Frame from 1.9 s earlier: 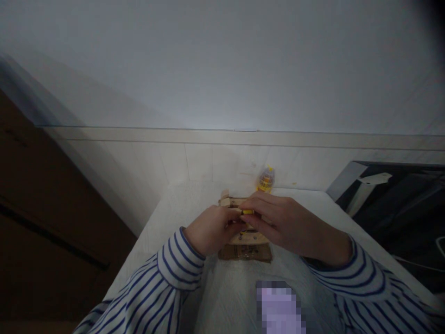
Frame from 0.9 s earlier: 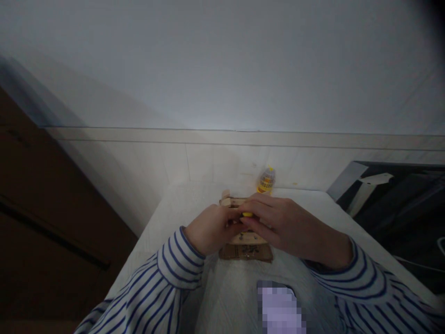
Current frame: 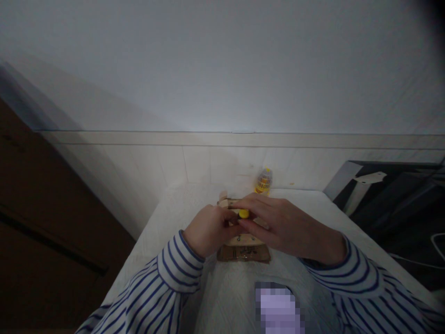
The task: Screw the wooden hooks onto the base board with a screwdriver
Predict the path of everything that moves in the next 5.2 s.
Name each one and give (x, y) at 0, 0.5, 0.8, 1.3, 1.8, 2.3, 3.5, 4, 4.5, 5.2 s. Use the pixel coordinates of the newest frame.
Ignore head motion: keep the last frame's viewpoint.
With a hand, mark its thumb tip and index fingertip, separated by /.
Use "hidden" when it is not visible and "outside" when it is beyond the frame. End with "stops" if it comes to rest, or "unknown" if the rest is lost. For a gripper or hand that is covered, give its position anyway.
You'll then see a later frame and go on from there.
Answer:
left hand: (246, 226)/(239, 231) (244, 228)/(245, 229) (245, 227)/(248, 229) (245, 226)/(240, 230) (245, 226)/(239, 232) (245, 227)/(248, 228) (245, 227)/(244, 230) (245, 227)/(251, 228) (245, 226)/(242, 229) (246, 226)/(238, 232)
right hand: (245, 224)/(233, 214) (245, 223)/(240, 219) (244, 223)/(239, 219) (244, 223)/(242, 218) (245, 223)/(235, 214) (243, 223)/(241, 218) (245, 221)/(236, 219) stops

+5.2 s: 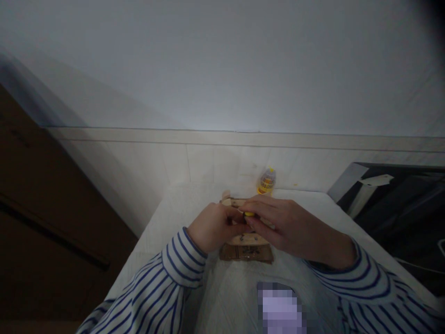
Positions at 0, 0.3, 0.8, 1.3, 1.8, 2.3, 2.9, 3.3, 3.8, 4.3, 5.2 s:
left hand: (249, 226)/(241, 232) (252, 225)/(242, 231) (251, 224)/(254, 228) (250, 225)/(246, 227) (251, 225)/(245, 232) (249, 225)/(255, 227) (249, 224)/(245, 229) (248, 227)/(250, 228) (249, 223)/(252, 224) (246, 224)/(243, 224) (251, 224)/(251, 228)
right hand: (251, 221)/(240, 217) (251, 221)/(240, 217) (248, 219)/(243, 212) (246, 221)/(242, 212) (253, 219)/(240, 213) (248, 217)/(247, 214) (248, 221)/(238, 211) (250, 221)/(240, 217) (247, 217)/(244, 214) (250, 218)/(235, 208) (250, 218)/(242, 213)

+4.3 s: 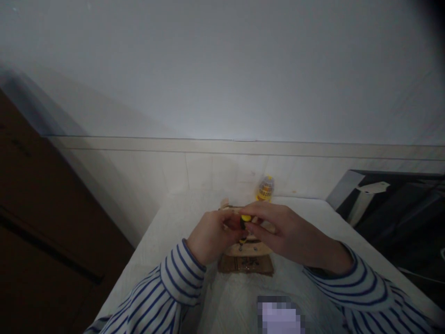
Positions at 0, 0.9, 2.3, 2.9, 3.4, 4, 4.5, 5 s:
left hand: (246, 232)/(243, 232) (250, 232)/(251, 237) (246, 231)/(247, 235) (248, 231)/(251, 236) (249, 230)/(246, 232) (248, 232)/(241, 236) (249, 232)/(245, 235) (249, 231)/(249, 235)
right hand: (249, 227)/(235, 216) (249, 227)/(241, 222) (249, 225)/(236, 217) (246, 225)/(238, 218) (245, 225)/(238, 218) (248, 226)/(233, 215) (247, 227)/(236, 221) (245, 226)/(241, 223)

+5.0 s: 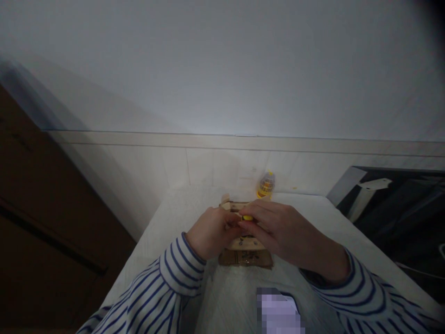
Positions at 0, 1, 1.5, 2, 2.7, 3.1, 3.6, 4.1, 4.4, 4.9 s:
right hand: (244, 225)/(240, 221) (246, 225)/(233, 214) (245, 224)/(236, 215) (243, 223)/(236, 215) (247, 224)/(235, 209) (249, 224)/(239, 219) (247, 224)/(247, 223) (246, 222)/(243, 217) (246, 224)/(233, 211) (245, 224)/(236, 217)

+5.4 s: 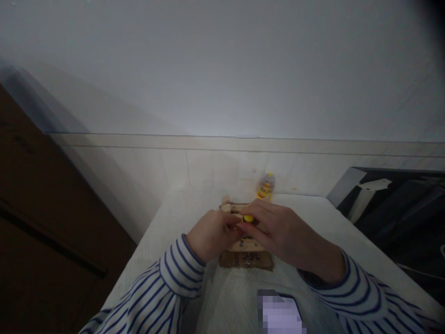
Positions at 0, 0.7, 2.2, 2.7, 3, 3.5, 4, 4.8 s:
right hand: (243, 225)/(240, 220) (247, 227)/(231, 214) (244, 230)/(231, 215) (246, 226)/(235, 220) (246, 225)/(237, 218) (245, 225)/(237, 217) (248, 225)/(233, 215) (244, 224)/(238, 219)

